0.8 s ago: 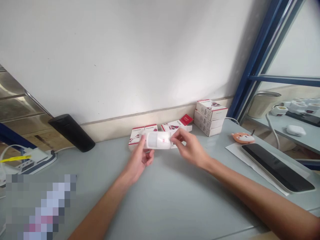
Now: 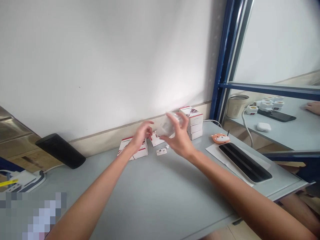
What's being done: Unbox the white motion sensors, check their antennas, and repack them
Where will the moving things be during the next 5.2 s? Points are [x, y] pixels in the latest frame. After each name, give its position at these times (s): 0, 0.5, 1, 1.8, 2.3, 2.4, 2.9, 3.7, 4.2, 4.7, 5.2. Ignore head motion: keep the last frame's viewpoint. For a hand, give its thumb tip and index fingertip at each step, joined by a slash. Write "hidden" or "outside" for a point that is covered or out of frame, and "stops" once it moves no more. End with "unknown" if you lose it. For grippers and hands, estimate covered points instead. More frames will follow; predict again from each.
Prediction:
white motion sensor in clear plastic wrap: [170, 125] [181, 117] [161, 134] [136, 157] hidden hidden hidden hidden hidden hidden hidden
red and white sensor box: [156, 137] [157, 141] [144, 168] [138, 167] [135, 165] [134, 166] [137, 166] [139, 162] [143, 170] stops
small white mounting plate: [162, 151] [162, 151] [162, 152] [162, 153] [137, 165] [137, 169] [138, 161] hidden hidden hidden hidden
small white swivel joint: [167, 146] [167, 146] [167, 146] [167, 146] [167, 146] [167, 146] [167, 146] [142, 157] hidden hidden hidden
left hand: [154, 124]/[156, 126] [152, 142]/[155, 136] [137, 165]/[148, 160] [141, 170]/[134, 153] [145, 176]/[135, 160] [145, 176]/[135, 161] [142, 172]/[120, 153] [142, 172]/[141, 168] [145, 173]/[127, 157] [143, 174]/[142, 158] [144, 172]/[132, 153]
right hand: [163, 136]/[166, 114] [169, 124]/[195, 102] [148, 164]/[142, 155] [164, 153]/[161, 156] [153, 166]/[136, 173] [150, 169]/[137, 176] [167, 143]/[164, 140] [149, 159]/[143, 159] [148, 160]/[143, 152] [146, 158]/[142, 139] [148, 156]/[145, 155]

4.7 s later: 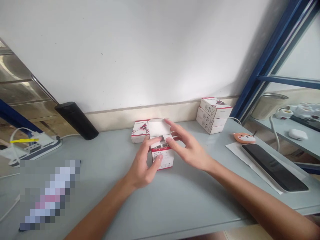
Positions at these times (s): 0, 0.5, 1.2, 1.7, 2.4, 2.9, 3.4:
red and white sensor box: [162, 151] [163, 151] [166, 151] [157, 154] [143, 129] [136, 123] [137, 124]
left hand: [160, 156]/[161, 140] [162, 154]/[153, 132] [178, 165]/[166, 143] [165, 169]/[163, 150] [131, 129]/[127, 122] [129, 132]/[130, 126] [132, 136]/[124, 126]
right hand: [168, 140]/[165, 120] [170, 139]/[168, 137] [172, 146]/[167, 139] [160, 172]/[156, 139] [147, 135]/[139, 131] [134, 138]/[125, 124] [210, 112]/[216, 103]

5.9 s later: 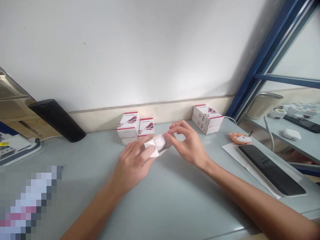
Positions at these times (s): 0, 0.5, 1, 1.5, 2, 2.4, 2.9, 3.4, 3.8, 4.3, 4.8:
red and white sensor box: [157, 147] [148, 159] [149, 150] [136, 152] stops
white motion sensor with antenna: [159, 141] [183, 127] [176, 130] [157, 147] [165, 162] [160, 164] [158, 161] [159, 162] [158, 163] [159, 162] [164, 168]
clear plastic bag: [159, 141] [181, 128] [174, 132] [160, 142] [174, 139] [173, 124] [161, 130] stops
left hand: [152, 154]/[155, 151] [151, 149]/[141, 126] [141, 149]/[148, 152] [150, 144]/[153, 136] [162, 156]/[170, 151] [153, 148]/[168, 146] [149, 143]/[163, 145] [152, 147]/[164, 148] [152, 147]/[164, 151] [152, 148]/[163, 148] [160, 153]/[170, 154]
right hand: [166, 134]/[167, 136] [194, 116]/[196, 121] [190, 119]/[189, 124] [168, 132]/[168, 134] [185, 115]/[183, 122] [172, 136]/[172, 132] [171, 133]/[165, 134] [167, 135]/[161, 146] [165, 137]/[168, 151] [164, 137]/[169, 148] [202, 103]/[199, 116]

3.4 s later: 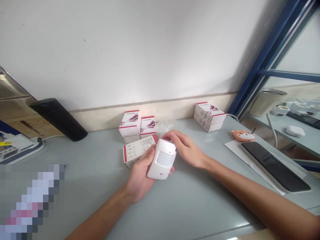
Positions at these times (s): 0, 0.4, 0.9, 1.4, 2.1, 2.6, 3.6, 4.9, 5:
white motion sensor with antenna: [162, 160] [161, 160] [162, 159] [167, 165] [168, 165] [166, 167] [160, 158] [158, 155] [158, 154]
clear plastic bag: [164, 127] [164, 127] [164, 127] [164, 127] [164, 127] [164, 127] [164, 127] [177, 126] [177, 125]
left hand: [155, 145]/[167, 146] [155, 145]/[166, 149] [155, 145]/[166, 146] [163, 150]/[173, 152] [163, 152]/[176, 157] [162, 153]/[173, 157] [154, 146]/[168, 142] [156, 147]/[165, 144] [155, 147]/[163, 143]
right hand: [170, 133]/[164, 144] [168, 135]/[170, 149] [167, 134]/[171, 146] [205, 100]/[201, 113] [234, 88]/[229, 101] [227, 92]/[218, 96] [175, 142]/[163, 120] [182, 124]/[175, 125] [183, 122]/[174, 123]

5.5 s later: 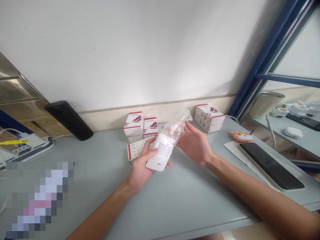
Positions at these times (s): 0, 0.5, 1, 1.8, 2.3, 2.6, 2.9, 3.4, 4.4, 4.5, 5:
white motion sensor with antenna: [160, 153] [162, 155] [167, 152] [172, 150] [170, 151] [176, 158] [172, 154] [156, 139] [164, 147] [163, 145] [156, 143]
clear plastic bag: [176, 127] [175, 125] [169, 133] [170, 145] [170, 148] [178, 158] [173, 154] [160, 138] [163, 149] [161, 146] [156, 143]
left hand: [159, 147]/[160, 139] [162, 151]/[161, 139] [170, 152]/[168, 146] [176, 159]/[167, 148] [177, 162]/[167, 145] [178, 169]/[171, 149] [180, 162]/[175, 151] [156, 142]/[159, 131] [155, 140]/[164, 140] [148, 138]/[162, 136] [142, 132]/[144, 158]
right hand: [183, 121]/[168, 125] [175, 129]/[170, 127] [169, 153]/[164, 140] [181, 158]/[172, 143] [182, 172]/[170, 152] [181, 169]/[170, 162] [184, 170]/[183, 162] [175, 135]/[173, 133] [177, 133]/[180, 137] [178, 133]/[180, 135] [173, 145]/[176, 147]

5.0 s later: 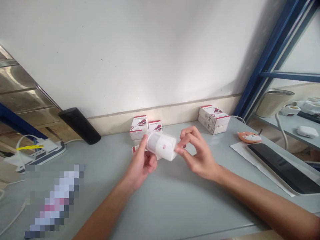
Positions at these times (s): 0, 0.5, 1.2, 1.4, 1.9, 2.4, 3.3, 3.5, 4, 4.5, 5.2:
red and white sensor box: [137, 149] [146, 150] [156, 150] [158, 147] [156, 148] [156, 149] [164, 147] [163, 143] [164, 153] [167, 153] [153, 125]
white motion sensor with antenna: [162, 145] [165, 145] [174, 136] [177, 131] [171, 130] [164, 128] [165, 149] [162, 145] hidden hidden hidden
clear plastic bag: [162, 145] [165, 144] [175, 134] [177, 130] [171, 129] [164, 127] [165, 149] [162, 145] hidden hidden hidden
left hand: [147, 135]/[150, 160] [152, 135]/[156, 149] [159, 156]/[159, 142] [161, 155]/[160, 141] [162, 154]/[156, 136] [160, 150]/[151, 131] [166, 159]/[161, 150] [165, 155]/[158, 142] [170, 156]/[165, 145] [165, 152]/[160, 141] [137, 137]/[131, 130]
right hand: [178, 147]/[181, 149] [169, 168]/[163, 137] [173, 145]/[177, 134] [174, 142]/[182, 133] [178, 142]/[173, 130] [175, 151]/[167, 133] [180, 161]/[176, 162] [181, 151]/[176, 149] [174, 149]/[171, 130] [171, 160]/[165, 143] [151, 134]/[147, 128]

